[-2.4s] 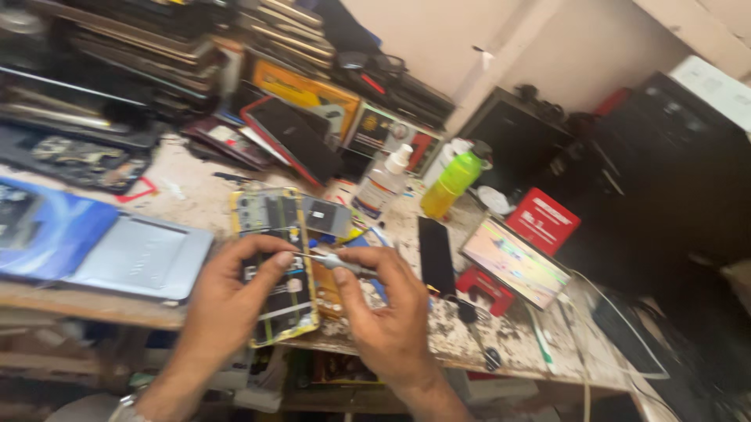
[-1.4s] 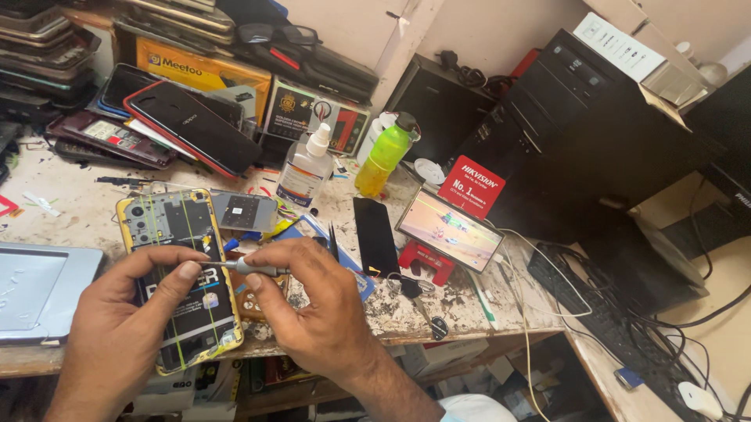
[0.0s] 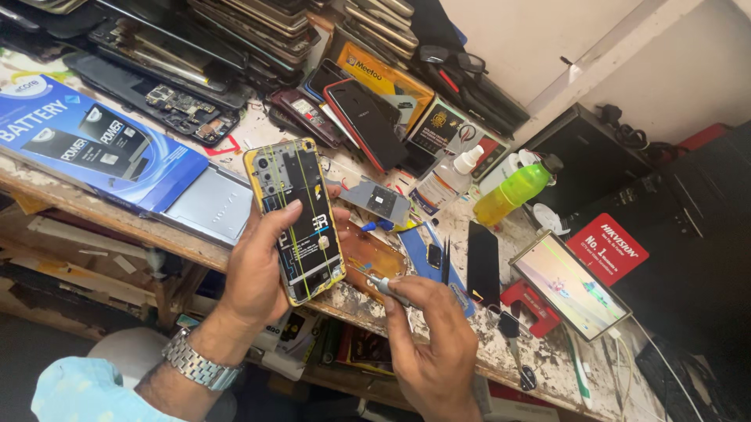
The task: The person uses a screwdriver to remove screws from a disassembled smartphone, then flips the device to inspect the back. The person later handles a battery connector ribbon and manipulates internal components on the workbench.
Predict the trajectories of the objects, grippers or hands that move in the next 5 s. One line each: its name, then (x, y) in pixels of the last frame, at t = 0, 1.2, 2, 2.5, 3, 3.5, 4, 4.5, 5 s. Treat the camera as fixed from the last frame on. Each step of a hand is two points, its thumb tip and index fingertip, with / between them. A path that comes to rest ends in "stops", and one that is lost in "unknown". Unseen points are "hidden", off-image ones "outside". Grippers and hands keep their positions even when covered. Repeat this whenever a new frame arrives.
opened Oppo smartphone with yellow frame: (295, 220) (311, 220) (349, 229) (359, 228) (364, 231) (369, 232) (342, 224) (344, 201) (361, 189)
small silver screwdriver: (388, 290) (388, 277) (447, 294) (449, 291) (470, 292) (461, 293) (525, 281) (471, 238) (426, 209)
left hand: (292, 204)/(315, 175) (312, 206)/(329, 176) (351, 218)/(362, 175) (362, 219)/(371, 182) (365, 221)/(382, 188) (371, 222)/(388, 194) (328, 205)/(358, 178) (322, 183)/(357, 173) (353, 169)/(360, 151)
right hand: (389, 300)/(397, 285) (388, 287)/(392, 270) (456, 309)/(464, 296) (453, 299)/(465, 297) (468, 300)/(478, 288) (453, 302)/(471, 299) (528, 289)/(528, 273) (477, 238)/(477, 233) (427, 211)/(430, 207)

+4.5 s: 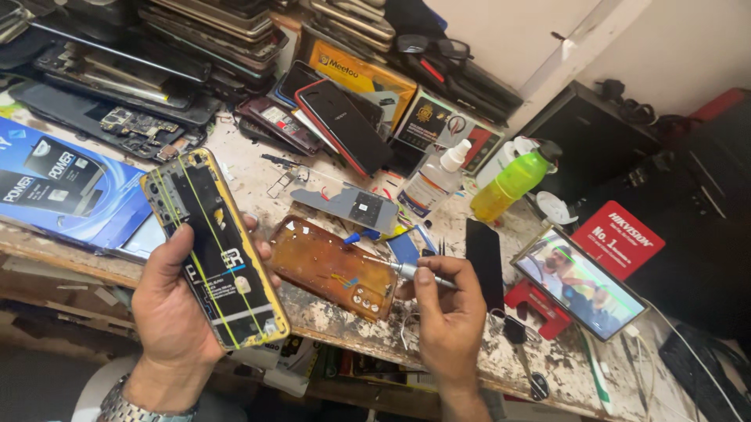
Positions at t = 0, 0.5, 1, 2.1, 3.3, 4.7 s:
opened Oppo smartphone with yellow frame: (215, 250) (263, 223) (298, 261) (277, 325) (282, 332) (252, 344)
small silver screwdriver: (413, 273) (361, 236) (393, 257) (363, 315) (387, 315) (306, 282)
left hand: (176, 230)/(233, 209) (246, 199)/(263, 173) (286, 249)/(246, 184) (298, 303)/(307, 295) (293, 304)/(255, 214) (263, 321)/(237, 216)
right hand: (419, 272)/(421, 264) (363, 239)/(366, 233) (399, 259)/(402, 255) (373, 324)/(375, 309) (397, 330)/(407, 321) (310, 297)/(318, 280)

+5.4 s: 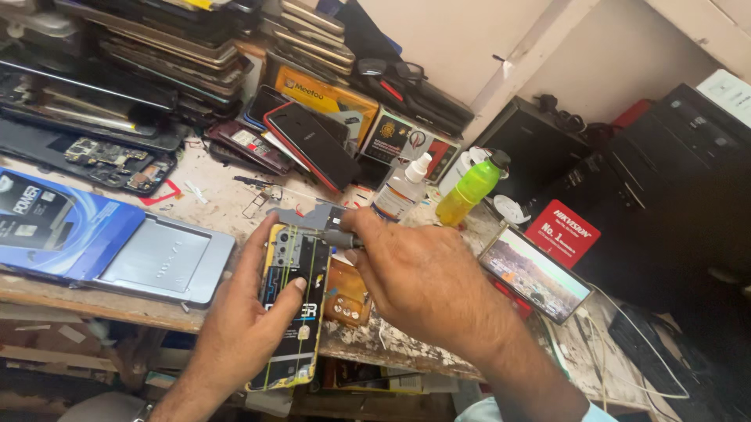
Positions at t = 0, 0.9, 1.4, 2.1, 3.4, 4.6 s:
small silver screwdriver: (340, 238) (327, 246) (315, 238) (321, 229) (321, 233) (345, 254)
left hand: (294, 286)/(268, 209) (290, 291)/(266, 221) (294, 290)/(270, 217) (292, 276)/(272, 212) (296, 280)/(273, 214) (300, 298)/(276, 227)
right hand: (344, 248)/(357, 228) (329, 247)/(350, 236) (310, 245)/(316, 223) (322, 232)/(339, 211) (327, 240)/(345, 223) (354, 271)/(350, 244)

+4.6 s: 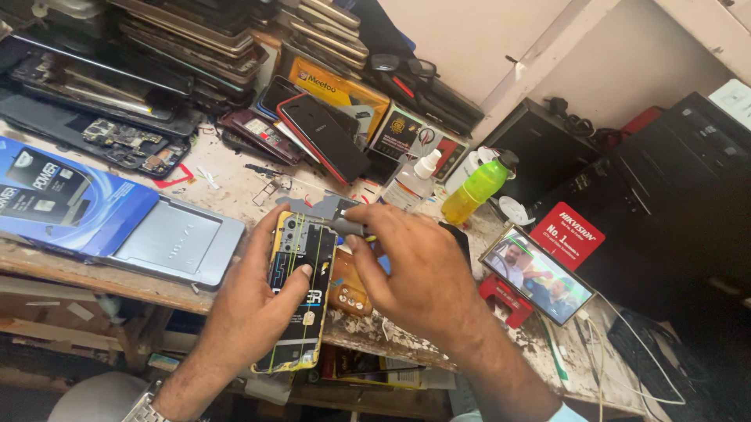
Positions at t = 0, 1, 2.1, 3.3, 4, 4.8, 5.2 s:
opened Oppo smartphone with yellow frame: (295, 293) (329, 287) (362, 290) (424, 342) (384, 339) (344, 352) (347, 355)
small silver screwdriver: (347, 227) (446, 273) (522, 290) (604, 350) (613, 344) (489, 346) (504, 335)
black tweezers: hidden (430, 282) (430, 282) (430, 282) (430, 282) (437, 276) (448, 268)
left hand: (302, 271)/(282, 204) (338, 262)/(324, 207) (374, 275)/(352, 246) (399, 317)/(414, 259) (313, 316)/(390, 266) (258, 316)/(374, 285) (261, 320)/(378, 285)
right hand: (354, 244)/(352, 219) (442, 283)/(443, 267) (500, 297)/(502, 282) (583, 349)/(578, 330) (621, 338)/(604, 331) (473, 343)/(484, 316) (489, 330)/(497, 305)

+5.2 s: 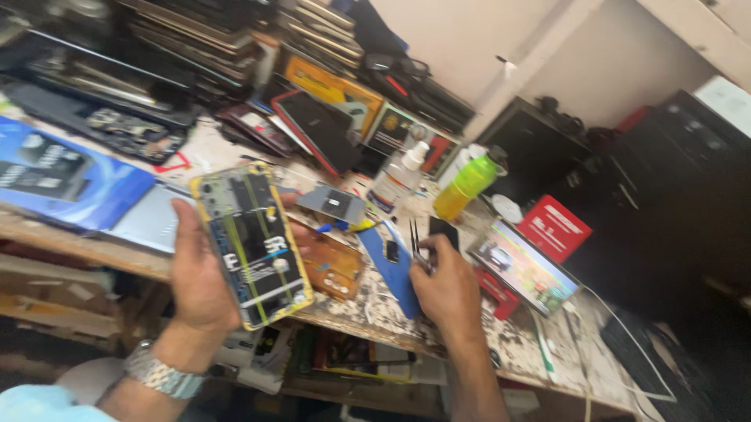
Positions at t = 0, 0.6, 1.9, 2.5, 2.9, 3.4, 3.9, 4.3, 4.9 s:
opened Oppo smartphone with yellow frame: (252, 245) (269, 245) (333, 317) (384, 329) (378, 317) (379, 279) (394, 268) (396, 272) (415, 295)
small silver screwdriver: (422, 264) (401, 259) (426, 301) stops
black tweezers: (414, 240) (417, 234) (437, 258) stops
yellow-green rubber band: hidden hidden hidden (371, 328) (368, 315) (368, 279) (387, 267) (390, 270) (410, 296)
left hand: (168, 197)/(288, 195) (210, 194)/(298, 196) (307, 262)/(339, 240) (358, 290)/(370, 258) (350, 279)/(366, 246) (346, 239)/(380, 223) (372, 231)/(405, 227) (379, 239)/(392, 224) (399, 265)/(410, 244)
right hand: (414, 264)/(424, 244) (400, 269)/(403, 248) (362, 413)/(388, 346) (405, 392)/(425, 310) (399, 375)/(419, 301) (400, 329)/(411, 260) (411, 317)/(418, 255) (421, 320)/(425, 262) (442, 348)/(446, 285)

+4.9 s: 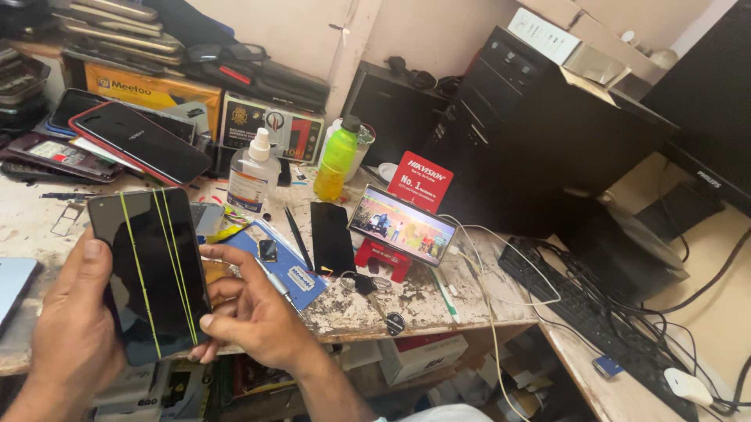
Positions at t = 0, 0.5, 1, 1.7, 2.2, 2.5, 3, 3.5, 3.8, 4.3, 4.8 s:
opened Oppo smartphone with yellow frame: (150, 274) (157, 270) (162, 239) (93, 281) (127, 291) (136, 317) (157, 303) (99, 334) outside outside outside
yellow-green rubber band: (141, 277) (145, 272) (150, 241) (79, 283) (130, 299) (151, 336) (94, 355) (118, 410) outside (185, 285) hidden
left hand: (96, 243)/(135, 216) (89, 241)/(130, 218) (99, 216)/(136, 191) (23, 281)/(143, 246) (111, 343)/(124, 258) (119, 359)/(156, 281) (147, 384)/(177, 325) (20, 348)/(144, 300) outside/(44, 282) outside/(25, 335) outside/(149, 392)
right hand: (208, 323)/(206, 252) (204, 319)/(212, 245) (203, 280)/(212, 224) (147, 320)/(162, 288) (155, 366)/(170, 349) (153, 394)/(166, 388) (119, 368)/(100, 364) outside outside (186, 286)/(201, 281) (152, 288)/(137, 318)

